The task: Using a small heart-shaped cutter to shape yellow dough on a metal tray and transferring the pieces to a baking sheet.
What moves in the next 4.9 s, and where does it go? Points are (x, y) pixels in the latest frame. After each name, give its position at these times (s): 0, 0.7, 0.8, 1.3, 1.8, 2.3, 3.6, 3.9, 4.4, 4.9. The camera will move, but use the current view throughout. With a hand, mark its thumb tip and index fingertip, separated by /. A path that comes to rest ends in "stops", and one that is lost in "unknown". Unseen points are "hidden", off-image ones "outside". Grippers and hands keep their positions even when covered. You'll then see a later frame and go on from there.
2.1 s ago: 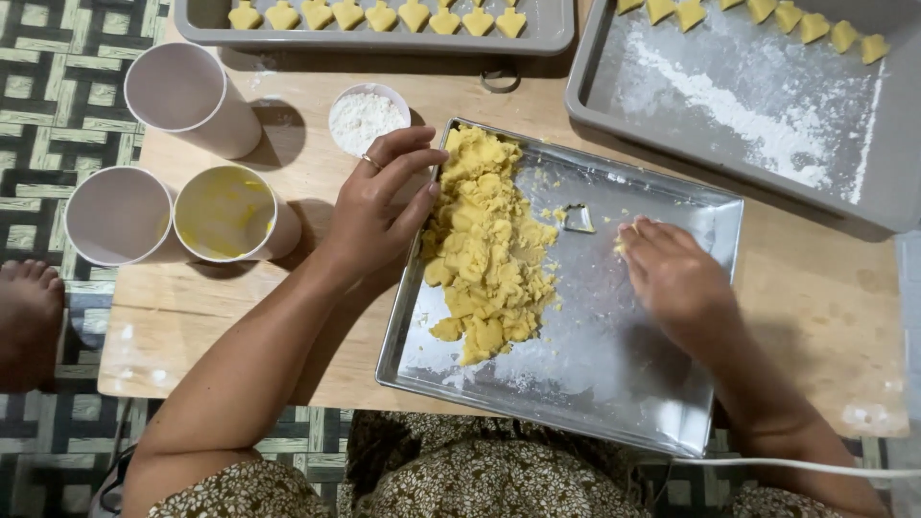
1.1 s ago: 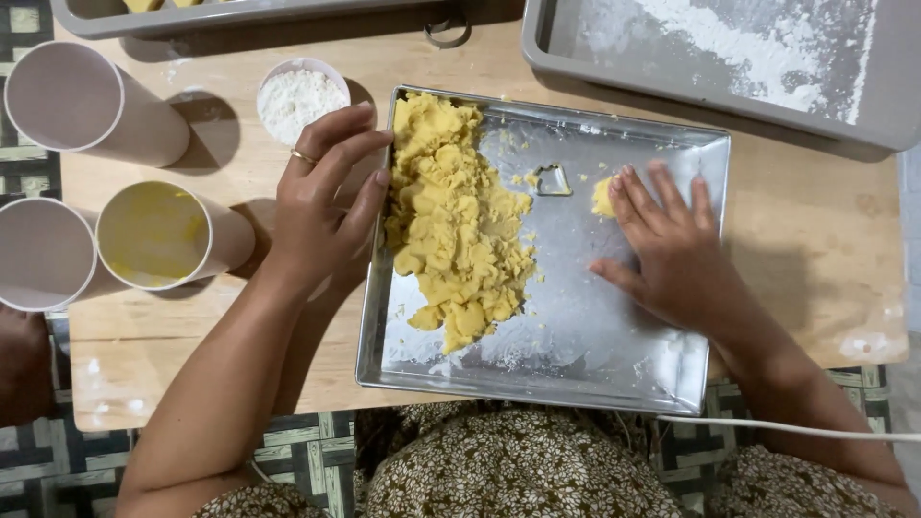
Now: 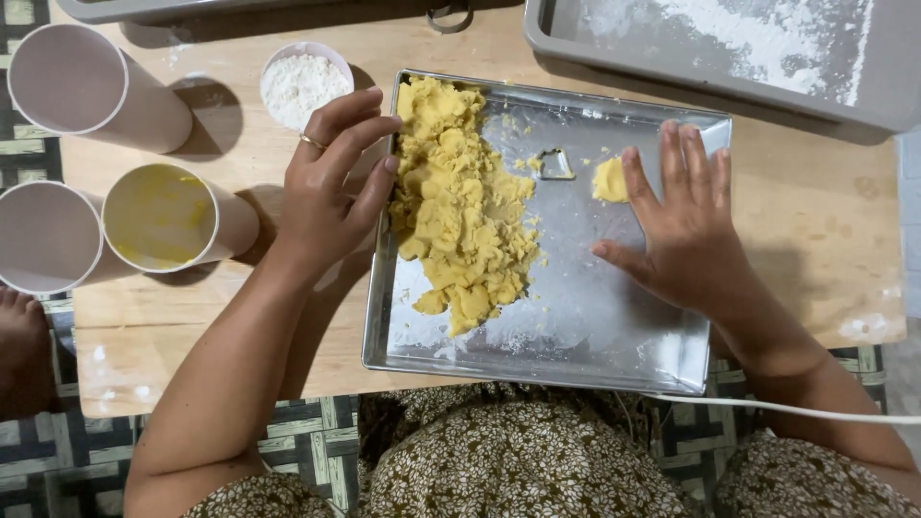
right hand: (599, 256)/(627, 159) (597, 254)/(618, 164) (607, 249)/(628, 159) (605, 248)/(638, 161) (572, 197)/(567, 143) (554, 193)/(549, 161) (564, 184)/(534, 143) (558, 185)/(534, 171) (554, 184)/(528, 146) (559, 187)/(508, 157)

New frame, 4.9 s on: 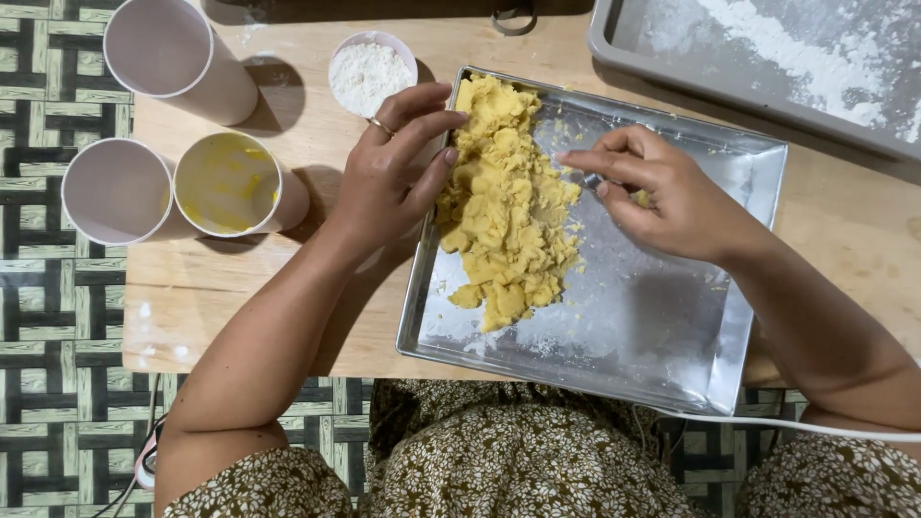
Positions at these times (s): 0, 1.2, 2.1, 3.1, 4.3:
small metal heart-shaped cutter: (591, 178) (676, 194) stops
right hand: (608, 192)/(561, 158) (666, 221)/(676, 147) (672, 211)/(678, 144) (666, 212)/(668, 146) (660, 220)/(685, 147)

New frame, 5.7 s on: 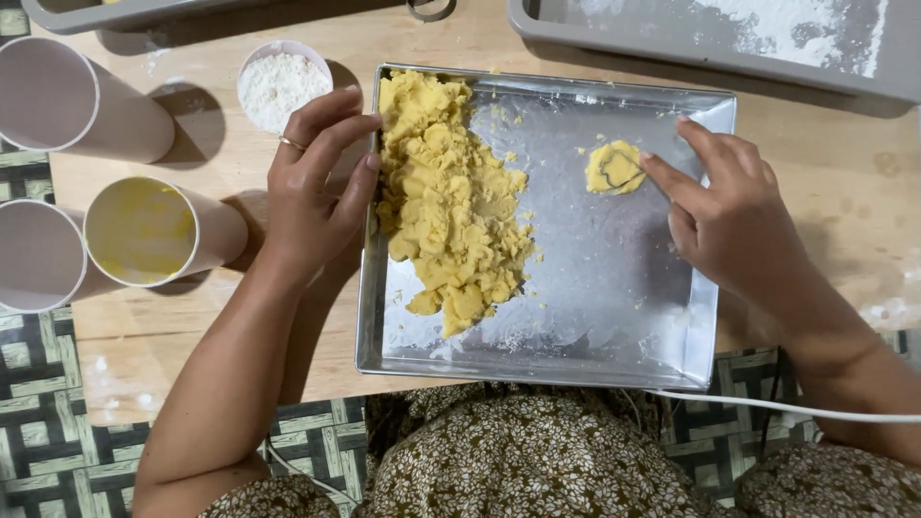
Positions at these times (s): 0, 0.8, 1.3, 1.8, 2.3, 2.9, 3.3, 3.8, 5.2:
yellow dough scrap: hidden hidden hidden hidden (653, 163) (635, 149) (621, 136) (583, 136) (551, 152)
right hand: (684, 194)/(648, 159) (680, 196)/(639, 167) (631, 204)/(620, 161) (616, 209)/(641, 139) (659, 176)/(645, 135) (644, 162)/(625, 144) (639, 149)/(617, 135) (612, 138)/(581, 126) (633, 187)/(567, 145)

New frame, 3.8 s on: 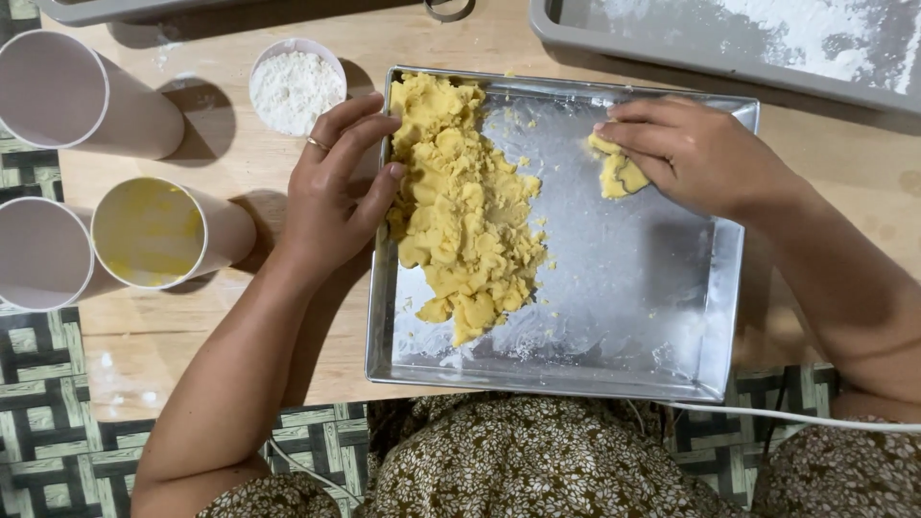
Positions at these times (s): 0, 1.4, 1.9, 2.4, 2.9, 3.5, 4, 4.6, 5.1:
yellow dough scrap: (602, 144) (568, 161) (568, 161) (568, 161) (568, 161) (567, 162) hidden hidden hidden
yellow dough scrap: hidden (602, 213) (629, 225) (629, 225) (629, 225) hidden hidden hidden hidden
right hand: (632, 148)/(600, 134) (651, 199)/(586, 154) (662, 200)/(605, 174) (648, 226)/(592, 190) (663, 233)/(654, 193) (597, 159)/(573, 127) (489, 195)/(463, 167) (636, 172)/(600, 135) (623, 201)/(615, 170)

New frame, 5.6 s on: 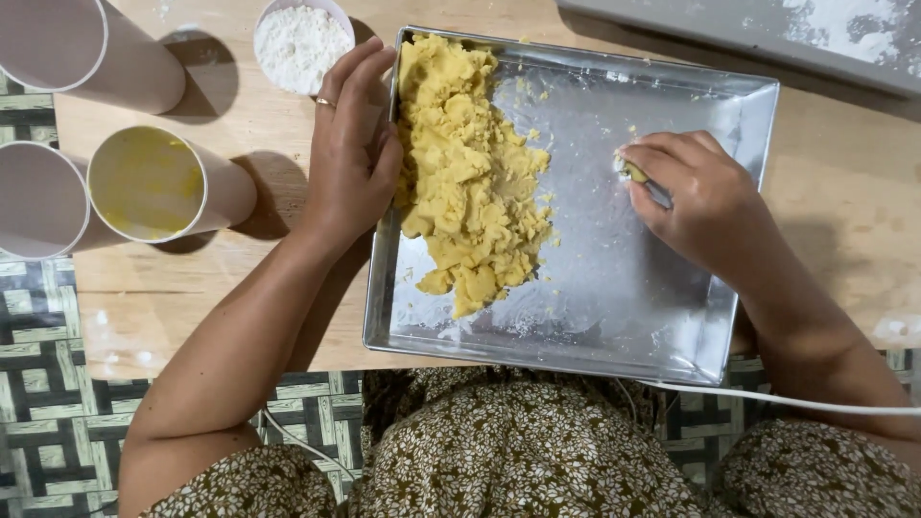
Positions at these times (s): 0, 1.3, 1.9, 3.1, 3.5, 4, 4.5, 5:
small metal heart-shaped cutter: (633, 170) hidden (597, 211) (600, 227) hidden hidden hidden hidden
small flattened piece of yellow dough: (636, 173) hidden (598, 217) (599, 232) hidden hidden hidden hidden
left hand: (379, 135)/(396, 59) (602, 209)/(623, 158) (611, 231)/(626, 177) (623, 252)/(639, 186) (625, 250)/(636, 197) (625, 247)/(636, 197) (616, 228)/(640, 203) (620, 236)/(643, 212)
right hand: (631, 179)/(627, 154) (601, 198)/(594, 125) (608, 205)/(598, 137) (600, 208)/(591, 148) (597, 210)/(588, 153) (599, 209)/(589, 154) (590, 221)/(584, 155) (594, 222)/(579, 155)

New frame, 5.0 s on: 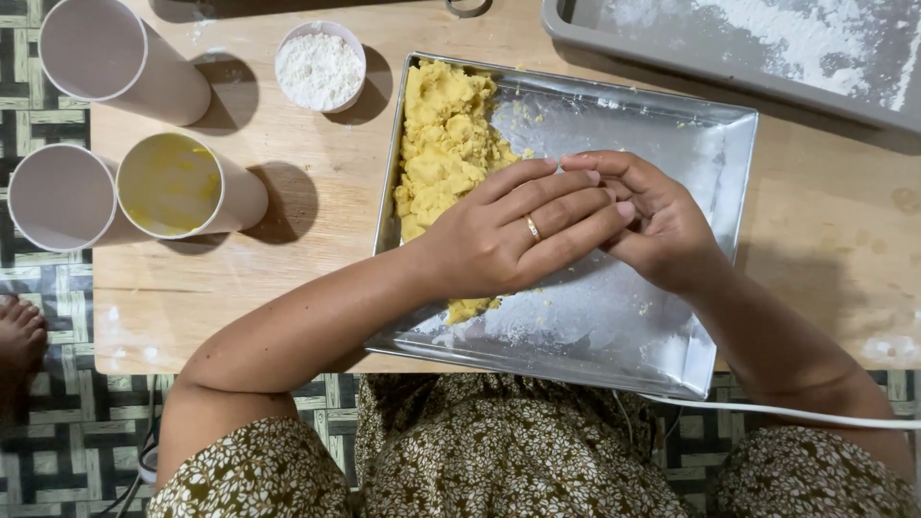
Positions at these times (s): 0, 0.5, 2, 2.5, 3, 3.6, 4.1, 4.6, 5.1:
small metal heart-shaped cutter: hidden hidden (477, 201) (475, 201) (475, 198) (478, 200) (484, 206) (494, 218) (587, 235)
left hand: (602, 238)/(622, 214) (597, 235)/(624, 216) (487, 231)/(469, 158) (487, 219)/(475, 149) (485, 215)/(474, 147) (492, 226)/(476, 156) (494, 235)/(485, 161) (508, 242)/(505, 170) (465, 184)/(462, 125)
right hand: (582, 230)/(568, 167) (630, 208)/(574, 159) outside unknown

